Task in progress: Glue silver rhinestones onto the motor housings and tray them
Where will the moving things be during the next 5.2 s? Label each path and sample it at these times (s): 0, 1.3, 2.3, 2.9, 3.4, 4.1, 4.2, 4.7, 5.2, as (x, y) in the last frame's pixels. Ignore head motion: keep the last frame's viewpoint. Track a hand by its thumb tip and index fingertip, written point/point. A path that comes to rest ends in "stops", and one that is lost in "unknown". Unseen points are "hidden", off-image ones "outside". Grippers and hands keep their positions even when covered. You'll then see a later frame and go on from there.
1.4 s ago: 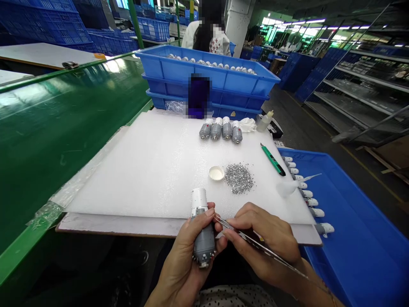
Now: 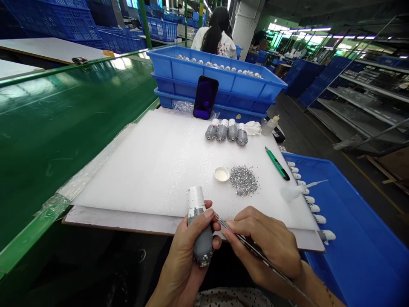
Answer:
grey and white motor housing: (200, 226) (205, 228) (212, 230) (223, 231) (223, 231) (221, 227) stops
black metal tweezers: (259, 255) (267, 188) (295, 205) (287, 230) (285, 228) (282, 231) (282, 231) (279, 229) (274, 226)
left hand: (212, 211)/(212, 204) (211, 210)/(222, 212) (209, 211)/(226, 212) (223, 216)/(231, 213) (225, 215)/(232, 212) (226, 216)/(227, 213) stops
right hand: (230, 230)/(223, 236) (234, 184)/(243, 196) (243, 187)/(251, 203) (245, 205)/(250, 222) (243, 206)/(248, 222) (241, 207)/(246, 224) (241, 207)/(245, 224) (241, 205)/(245, 223) (237, 204)/(239, 219)

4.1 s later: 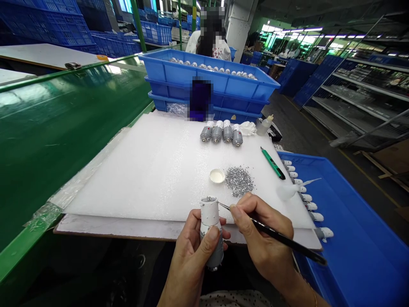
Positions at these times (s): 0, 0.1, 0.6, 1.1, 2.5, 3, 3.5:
grey and white motor housing: (212, 232) (212, 232) (212, 230) (211, 230) (350, 248) (338, 238) (338, 238)
black metal tweezers: (273, 233) (273, 233) (271, 231) (266, 229) hidden (338, 253) hidden
right hand: (233, 210)/(238, 227) (233, 210)/(237, 227) (234, 208)/(238, 226) (229, 207)/(232, 222) (343, 241)/(339, 241) (330, 232)/(326, 238) unknown

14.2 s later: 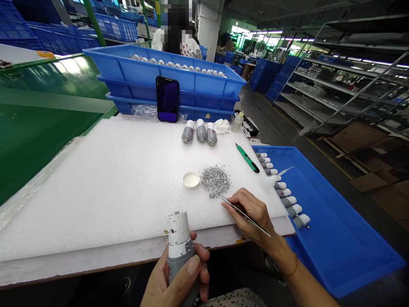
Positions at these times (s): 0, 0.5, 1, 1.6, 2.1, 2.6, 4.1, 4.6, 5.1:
grey and white motor housing: hidden (178, 232) (179, 234) (181, 247) (182, 248) (180, 250) (175, 262) (185, 262) (186, 262)
black metal tweezers: (246, 217) (256, 234) (243, 270) (239, 283) (242, 265) (242, 278) (240, 200) (242, 232) (244, 230)
right hand: (228, 203)/(230, 209) (228, 214)/(229, 221) (215, 245)/(208, 250) (209, 254)/(203, 263) (211, 252)/(211, 258) (209, 254)/(205, 266) (196, 192)/(208, 208) (202, 218)/(210, 239) (205, 216)/(212, 235)

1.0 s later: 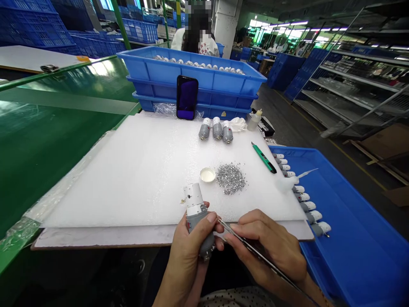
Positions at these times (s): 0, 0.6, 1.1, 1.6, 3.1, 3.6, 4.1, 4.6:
grey and white motor housing: (199, 221) (201, 233) (201, 234) (199, 236) (196, 244) (205, 245) stops
black metal tweezers: (263, 258) (259, 269) (262, 254) (262, 266) (261, 194) (264, 223) stops
left hand: (216, 211)/(212, 210) (214, 221)/(209, 218) (211, 224)/(209, 218) (210, 226)/(204, 220) (188, 222)/(212, 218) (203, 229)/(217, 225) (204, 228)/(216, 222) (204, 228)/(215, 222)
right hand: (234, 233)/(228, 236) (229, 241)/(224, 247) (231, 239)/(232, 244) (229, 241)/(225, 250) (217, 184)/(228, 199) (224, 206)/(231, 227) stops

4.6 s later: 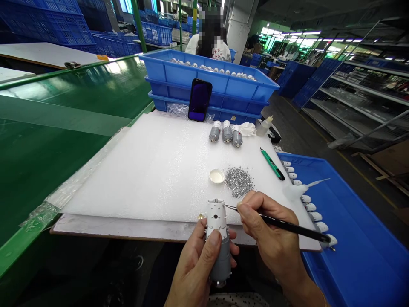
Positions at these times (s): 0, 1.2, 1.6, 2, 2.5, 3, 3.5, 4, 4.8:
grey and white motor housing: (219, 243) (215, 237) (210, 240) (208, 240) (203, 227) (204, 229) (204, 233) (206, 236) (196, 230)
black metal tweezers: (279, 224) (276, 229) (290, 221) (262, 218) (271, 235) (267, 263) (267, 271) (266, 198) (238, 174)
left hand: (218, 225)/(226, 221) (219, 225)/(217, 219) (212, 222)/(219, 220) (229, 230)/(223, 224) (225, 216)/(215, 212) (219, 218)/(217, 215) (218, 220)/(215, 217) (213, 214)/(220, 225) (205, 217)/(204, 224)
right hand: (241, 206)/(246, 225) (236, 207)/(242, 227) (252, 201)/(255, 214) (240, 202)/(242, 208) (241, 212)/(242, 219) (237, 238)/(233, 243) (234, 240)/(228, 245) (235, 190)/(244, 205) (217, 174)/(226, 183)

